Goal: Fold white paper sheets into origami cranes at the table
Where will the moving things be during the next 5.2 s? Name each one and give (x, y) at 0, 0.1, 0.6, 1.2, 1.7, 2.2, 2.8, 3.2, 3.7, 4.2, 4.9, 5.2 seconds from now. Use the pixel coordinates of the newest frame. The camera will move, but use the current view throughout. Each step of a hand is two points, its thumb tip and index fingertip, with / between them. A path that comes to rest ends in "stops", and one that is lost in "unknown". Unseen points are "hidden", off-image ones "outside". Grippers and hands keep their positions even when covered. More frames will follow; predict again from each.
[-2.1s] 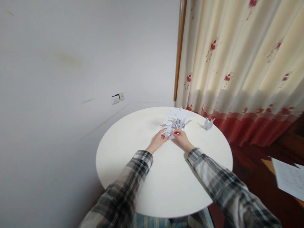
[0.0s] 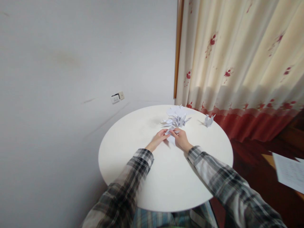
partly folded white paper crane: (170, 135) (170, 137) (168, 135) (169, 137) (168, 137) (169, 137) (169, 143) (169, 143) (168, 142) (164, 142) stops
left hand: (170, 136)/(170, 131) (170, 137)/(170, 131) (168, 134)/(168, 132) (169, 133)/(168, 134) (165, 129)/(167, 131) (167, 132)/(169, 130) (166, 131)/(166, 131) (166, 130)/(165, 131) (165, 129)/(165, 131) (166, 132)/(165, 130) stops
right hand: (171, 131)/(171, 135) (170, 132)/(171, 135) (168, 134)/(168, 132) (168, 133)/(167, 135) (169, 133)/(168, 138) (169, 134)/(169, 138) (169, 140)/(172, 142) (169, 141)/(172, 143) (168, 140)/(172, 143) (169, 133)/(169, 142) (171, 130)/(170, 133) (169, 133)/(168, 134)

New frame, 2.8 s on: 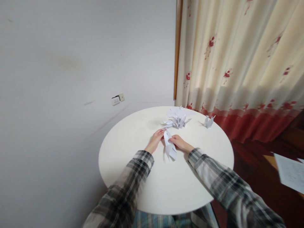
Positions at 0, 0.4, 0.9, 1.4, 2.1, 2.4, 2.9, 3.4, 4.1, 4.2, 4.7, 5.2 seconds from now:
partly folded white paper crane: (169, 144) (169, 145) (168, 144) (164, 143) (163, 144) (164, 143) (163, 144) (163, 143) (166, 141) (167, 139) (170, 135) (168, 137)
left hand: (166, 132)/(166, 132) (166, 132)/(165, 132) (165, 130)/(165, 133) (166, 133)/(165, 131) (168, 134)/(167, 133) (167, 133)/(166, 133) (167, 133)/(165, 132) (167, 134)/(167, 131) (169, 135)/(165, 133) (170, 136)/(166, 134) (172, 139)/(167, 137) (167, 134)/(166, 137)
right hand: (169, 141)/(172, 144) (169, 142)/(173, 145) (168, 141)/(172, 144) (169, 134)/(169, 143) (171, 131)/(170, 134) (169, 134)/(168, 136) (169, 134)/(169, 136) (168, 135)/(169, 136) (170, 135)/(173, 139) (172, 133)/(174, 137) (173, 131)/(174, 133) (169, 136)/(169, 135)

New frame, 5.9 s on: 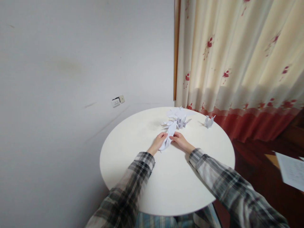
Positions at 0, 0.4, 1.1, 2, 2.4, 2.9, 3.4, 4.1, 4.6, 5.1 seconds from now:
right hand: (170, 137)/(168, 136) (169, 137)/(169, 137) (170, 136)/(174, 130) (172, 136)/(174, 135) (172, 137)/(171, 131) (172, 137)/(171, 132) (171, 138)/(171, 132) (172, 134)/(174, 132) (173, 133)/(173, 131) (171, 135)/(170, 133)

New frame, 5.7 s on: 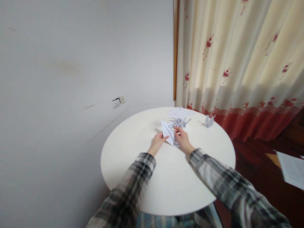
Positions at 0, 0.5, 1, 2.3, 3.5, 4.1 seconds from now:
partly folded white paper crane: (169, 134) (169, 130) (171, 135) (173, 138) stops
left hand: (170, 136)/(169, 134) (167, 134)/(167, 132) (167, 137)/(169, 128) (169, 143)/(173, 139) (169, 143)/(173, 141) (166, 138)/(170, 138)

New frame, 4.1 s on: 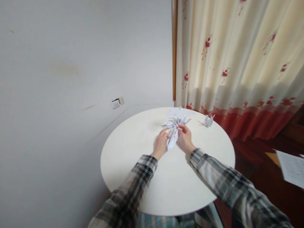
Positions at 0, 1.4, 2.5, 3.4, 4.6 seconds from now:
left hand: (166, 139)/(171, 139) (168, 138)/(170, 134) (169, 133)/(170, 137) (167, 132)/(169, 133) (169, 134)/(171, 134)

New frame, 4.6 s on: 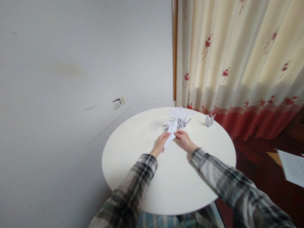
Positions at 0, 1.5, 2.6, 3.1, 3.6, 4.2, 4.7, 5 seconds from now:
partly folded white paper crane: (171, 134) (173, 128) (168, 128) (170, 129) (170, 135) (172, 137) stops
left hand: (170, 134)/(171, 134) (165, 135)/(167, 132) (166, 131)/(167, 133) (165, 132)/(165, 132) (165, 131)/(167, 130) (168, 134)/(169, 133) stops

